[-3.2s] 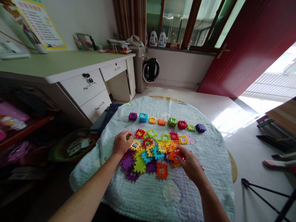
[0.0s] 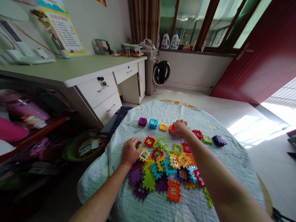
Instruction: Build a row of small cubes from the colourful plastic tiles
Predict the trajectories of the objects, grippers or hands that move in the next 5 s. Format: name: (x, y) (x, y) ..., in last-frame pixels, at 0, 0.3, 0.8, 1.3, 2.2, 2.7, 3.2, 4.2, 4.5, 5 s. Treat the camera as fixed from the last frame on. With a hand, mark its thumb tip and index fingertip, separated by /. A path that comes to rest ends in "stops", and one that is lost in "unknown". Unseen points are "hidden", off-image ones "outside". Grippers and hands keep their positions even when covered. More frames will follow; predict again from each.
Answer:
yellow lattice tile: hidden hidden (175, 161) (175, 161) (175, 161) (176, 162) (177, 159) (188, 159) stops
right hand: (173, 133)/(174, 129) (173, 131)/(174, 124) (187, 171)/(187, 165) (186, 170)/(184, 165) (191, 154)/(190, 155) (180, 169)/(175, 162) (181, 158)/(178, 153) (194, 155)/(198, 147) (187, 159)/(189, 151) (185, 159)/(188, 151)

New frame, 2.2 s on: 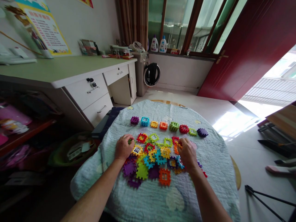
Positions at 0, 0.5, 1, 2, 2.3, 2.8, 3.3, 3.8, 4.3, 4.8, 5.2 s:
yellow lattice tile: (166, 152) (165, 153) (167, 150) (176, 150) (177, 149) (176, 149) (177, 145) (155, 124) stops
right hand: (178, 145)/(178, 146) (169, 159)/(165, 153) (170, 149)/(167, 146) (181, 146)/(184, 139) (176, 150)/(177, 143) (174, 150)/(176, 143) (176, 148)/(177, 140) (156, 128)/(154, 119) (152, 127)/(153, 120) (166, 127)/(167, 121) (197, 147)/(196, 145)

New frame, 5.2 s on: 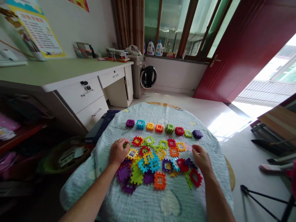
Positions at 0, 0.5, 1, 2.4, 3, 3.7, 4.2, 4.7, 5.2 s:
yellow tile with white centre: (181, 147) (181, 146) (183, 146) (172, 150) (173, 149) (180, 150) (182, 150) (179, 147) (151, 125)
right hand: (192, 149)/(191, 147) (184, 148)/(186, 150) (182, 145)/(185, 147) (174, 149)/(172, 145) (170, 150)/(173, 143) (178, 151)/(179, 145) (179, 151)/(183, 148) (176, 148)/(180, 145) (151, 129)/(153, 124)

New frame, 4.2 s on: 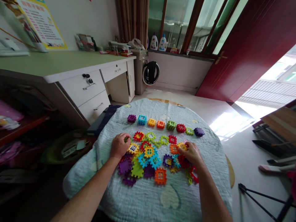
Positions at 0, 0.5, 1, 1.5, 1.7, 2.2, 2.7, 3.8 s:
yellow tile with white centre: (183, 147) (180, 143) (153, 121) stops
right hand: (179, 148)/(184, 145) (177, 145)/(181, 141) (152, 125)/(155, 120) (150, 125)/(153, 120) (150, 125)/(152, 117) (175, 144)/(175, 139) (151, 128)/(153, 119) (165, 147)/(160, 138)

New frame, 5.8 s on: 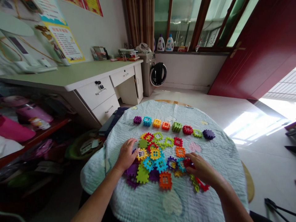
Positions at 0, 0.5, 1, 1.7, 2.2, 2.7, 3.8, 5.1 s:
solid red tile: (188, 163) (188, 163) (190, 161) (184, 152) (188, 159) (188, 148) (178, 140) (187, 127)
left hand: (138, 148)/(138, 141) (136, 142)/(137, 142) (134, 143)/(136, 143) stops
right hand: (189, 168)/(183, 159) (200, 164)/(188, 154) (194, 162)/(190, 159) (189, 150)/(188, 150) (187, 158)/(188, 154) (186, 153)/(185, 144) (179, 145)/(180, 140) (189, 132)/(186, 124)

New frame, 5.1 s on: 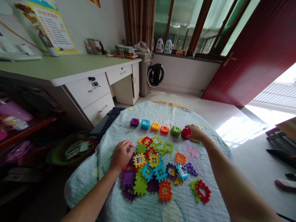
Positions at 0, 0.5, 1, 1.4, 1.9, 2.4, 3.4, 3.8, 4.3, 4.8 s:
red frame tile: (203, 191) (203, 191) (202, 187) (195, 175) (195, 159) (187, 162) stops
yellow tile with white window: (139, 160) (139, 160) (139, 160) (139, 160) (139, 160) (139, 160) (139, 160) (139, 160) (140, 160) (156, 167)
yellow four-pane tile: (154, 160) (154, 160) (154, 160) (154, 160) (154, 160) (154, 160) (154, 160) (167, 157) (164, 162) (161, 167)
left hand: (130, 148)/(132, 149) (130, 148)/(132, 148) (130, 148)/(132, 149) (130, 148)/(132, 148) (130, 148)/(132, 148) (130, 148)/(132, 149) (132, 150)/(134, 149) (139, 167)/(144, 158) (139, 166)/(145, 154) (155, 174)/(163, 154)
right hand: (187, 136)/(184, 128) (199, 156)/(197, 144) (206, 183)/(202, 181) (198, 174)/(197, 173) (195, 158)/(195, 159) (184, 164)/(183, 163) (167, 175)/(166, 177) (171, 168)/(164, 160) (167, 163)/(163, 163) (163, 170)/(163, 164)

